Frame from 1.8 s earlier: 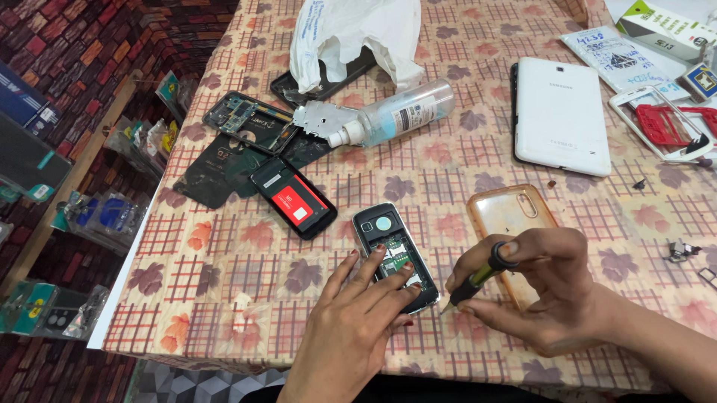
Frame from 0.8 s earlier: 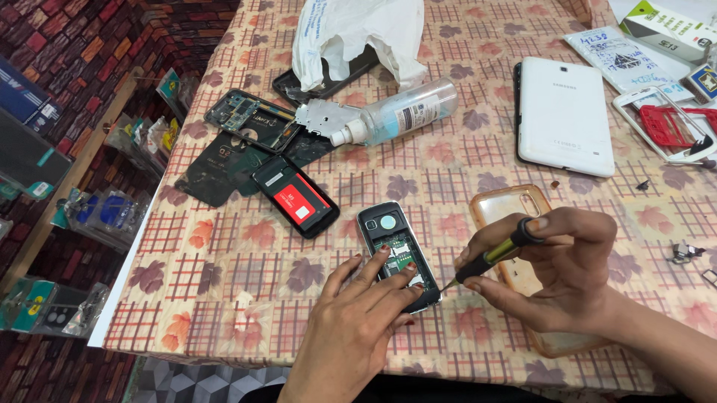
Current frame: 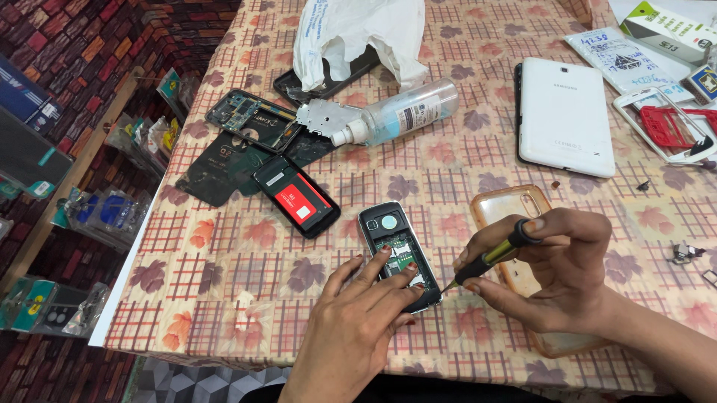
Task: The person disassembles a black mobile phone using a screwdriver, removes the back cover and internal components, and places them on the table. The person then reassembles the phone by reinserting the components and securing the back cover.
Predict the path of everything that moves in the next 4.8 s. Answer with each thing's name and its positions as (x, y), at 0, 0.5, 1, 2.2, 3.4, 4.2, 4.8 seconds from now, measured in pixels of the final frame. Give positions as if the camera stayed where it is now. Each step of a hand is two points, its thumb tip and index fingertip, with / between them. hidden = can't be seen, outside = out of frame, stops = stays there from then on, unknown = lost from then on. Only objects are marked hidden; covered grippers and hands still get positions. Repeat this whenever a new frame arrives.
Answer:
black mobile phone with open back: (399, 257) (398, 256) (398, 259) (402, 254) (423, 256) stops
green and black screwdriver: (492, 256) (475, 272) (466, 255) (473, 278) (511, 207) (487, 233) (472, 257)
left hand: (402, 316)/(413, 294) (394, 315)/(413, 293) (395, 319)/(410, 297) (391, 317)/(414, 285) (379, 318)/(407, 291) (407, 313)/(412, 292) (407, 319)/(418, 297)
right hand: (480, 281)/(532, 234) (484, 290)/(511, 248) (469, 282)/(498, 233) (452, 305)/(497, 247) (503, 226)/(555, 152) (480, 258)/(520, 183) (463, 285)/(509, 214)

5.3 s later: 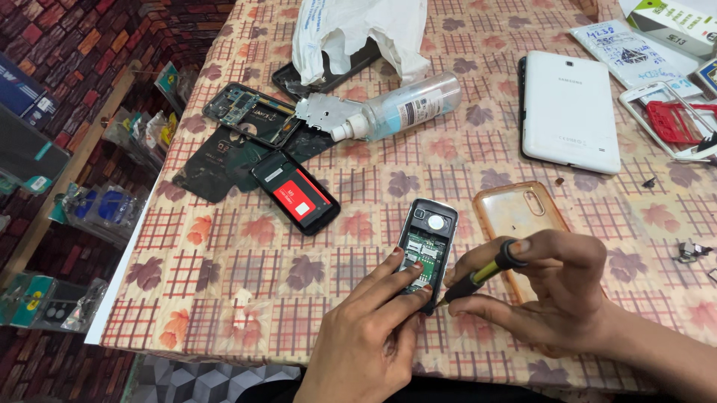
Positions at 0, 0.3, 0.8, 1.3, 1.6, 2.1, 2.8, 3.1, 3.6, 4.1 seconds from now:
black mobile phone with open back: (425, 256) (425, 255) (428, 256) (433, 256) (455, 265) (457, 248) (457, 228) (449, 217) (431, 251) (387, 287)
green and black screwdriver: (477, 278) (471, 294) (477, 286) (512, 203) (525, 221) (542, 214) (543, 211) (549, 211) (526, 223) (439, 221)
left hand: (408, 321)/(425, 295) (411, 321)/(424, 295) (418, 323)/(425, 296) (411, 319)/(426, 293) (422, 324)/(444, 302) (414, 304)/(425, 292) (379, 287)/(395, 271) (391, 289)/(391, 261) (370, 276)/(358, 232) (383, 337)/(382, 284)
right hand: (465, 308)/(520, 255) (476, 322)/(511, 284) (480, 328)/(520, 265) (520, 209)/(510, 155) (482, 239)/(476, 184) (504, 239)/(484, 204) (510, 223)/(500, 203) (503, 222)/(497, 191) (483, 243)/(467, 205) (403, 237)/(386, 218)

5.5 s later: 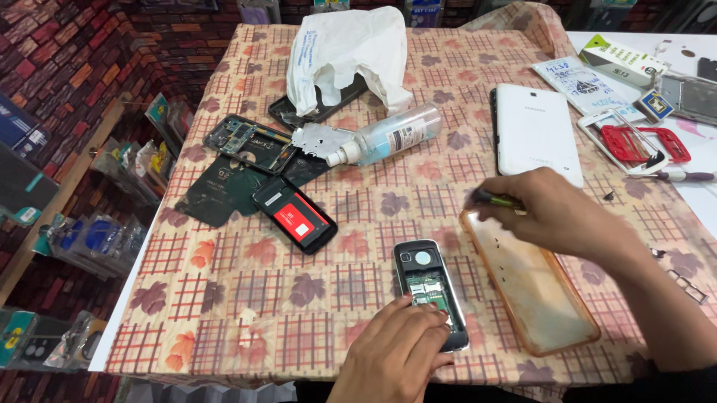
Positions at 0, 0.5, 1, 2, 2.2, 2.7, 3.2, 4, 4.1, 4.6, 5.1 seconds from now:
black mobile phone with open back: (430, 294) (423, 288) (420, 300) (366, 294) (365, 295) (366, 296) (376, 290) (374, 300) (371, 297) (366, 280) (380, 264)
green and black screwdriver: (503, 201) (497, 278) (526, 306) (473, 327) (468, 330) (449, 359) (475, 329) (491, 346) (485, 360) (469, 277) (488, 263)
left hand: (453, 360)/(444, 334) (443, 345)/(422, 317) (415, 353)/(390, 262) (372, 308)/(302, 259) (377, 317)/(300, 280) (379, 321)/(310, 279) (363, 309)/(318, 260) (375, 300)/(319, 252) (380, 306)/(319, 253) (362, 303)/(300, 250) (394, 304)/(369, 252)
right hand: (479, 220)/(471, 206) (469, 319)/(438, 296) (463, 335)/(453, 326) (430, 344)/(387, 290) (449, 345)/(386, 296) (420, 326)/(390, 295) (426, 317)/(397, 293) (428, 356)/(430, 337) (418, 356)/(420, 342) (424, 302)/(404, 267) (436, 291)/(426, 261)

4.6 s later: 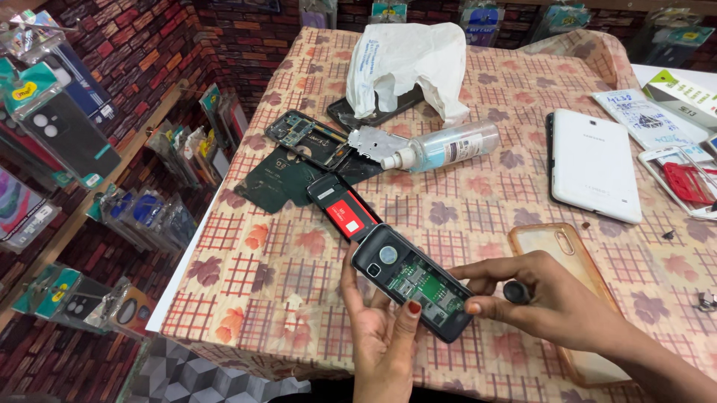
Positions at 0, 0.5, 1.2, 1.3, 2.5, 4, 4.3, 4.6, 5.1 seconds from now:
black mobile phone with open back: (414, 282) (427, 269) (446, 281) (447, 282) (463, 320) (460, 324) (462, 325) (472, 328) (465, 322)
green and black screwdriver: (518, 293) (536, 282) (532, 295) (532, 294) (545, 297) (560, 335) (561, 328) (559, 331) (543, 330)
left hand: (415, 302)/(353, 246) (443, 307)/(417, 256) (438, 312)/(426, 268) (443, 314)/(430, 268) (445, 331)/(431, 305) (463, 337)/(456, 303) (463, 341)/(455, 310) (475, 347)/(463, 321) (458, 325)/(450, 315)
right hand: (470, 311)/(450, 276) (480, 303)/(471, 273) (477, 320)/(473, 295) (477, 321)/(475, 294) (498, 339)/(482, 304) (483, 338)/(476, 309) (494, 342)/(481, 318) (500, 342)/(488, 323) (486, 346)/(484, 322)

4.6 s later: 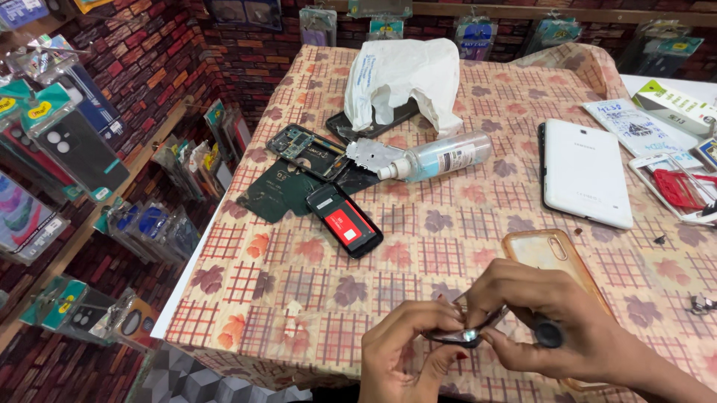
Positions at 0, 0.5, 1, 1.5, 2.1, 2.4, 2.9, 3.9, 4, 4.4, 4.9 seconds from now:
black mobile phone with open back: (462, 329) (455, 323) (454, 311) (462, 313) (465, 315) (457, 312) (456, 323) (464, 310) (464, 309) (466, 308) (452, 294)
green and black screwdriver: (544, 330) (528, 329) (517, 329) (522, 329) (500, 338) (495, 336) (495, 335) (565, 211) (566, 205) (563, 207) (563, 211)
left hand: (464, 347)/(453, 322) (448, 327)/(440, 318) (456, 321)/(436, 306) (463, 334)/(440, 283) (452, 322)/(439, 291) (436, 314)/(433, 290) (445, 319)/(439, 290) (445, 335)/(425, 312) (442, 338)/(423, 312) (454, 346)/(445, 331) (470, 344)/(454, 336)
right hand: (489, 342)/(477, 324) (475, 346)/(472, 322) (463, 315)/(463, 289) (475, 295)/(469, 271) (477, 316)/(473, 276) (466, 309)/(472, 281) (458, 322)/(459, 292) (546, 210)/(555, 170) (546, 215)/(546, 178) (541, 221)/(572, 167) (551, 230)/(583, 166)

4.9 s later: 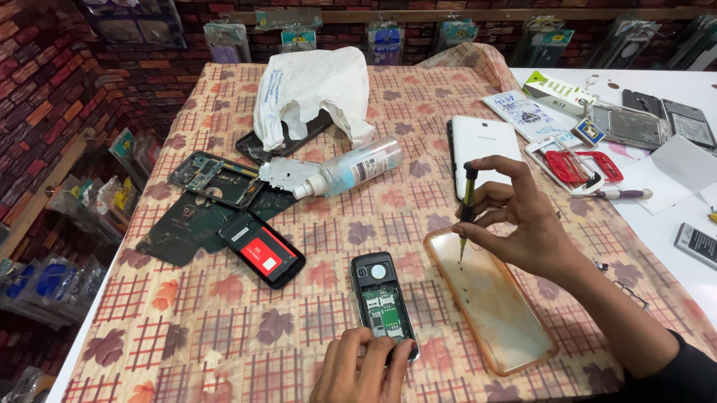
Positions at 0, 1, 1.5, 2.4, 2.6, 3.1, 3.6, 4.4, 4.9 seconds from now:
green and black screwdriver: (467, 209) (470, 212) (436, 286) (431, 289) (429, 291) (432, 294) (432, 295) (433, 294) (438, 295)
left hand: (404, 353)/(388, 349) (398, 344)/(394, 334) (401, 348)/(398, 337) (398, 349)/(394, 338) (396, 350)/(393, 338) (396, 350)/(392, 338) (410, 362)/(398, 343) (406, 373)/(395, 351) (411, 371)/(398, 355)
right hand: (461, 228)/(478, 165) (465, 228)/(492, 171) (432, 307)/(452, 231) (428, 311)/(445, 237) (428, 319)/(443, 243) (429, 324)/(451, 253) (429, 325)/(449, 254) (428, 326)/(448, 253) (433, 329)/(460, 258)

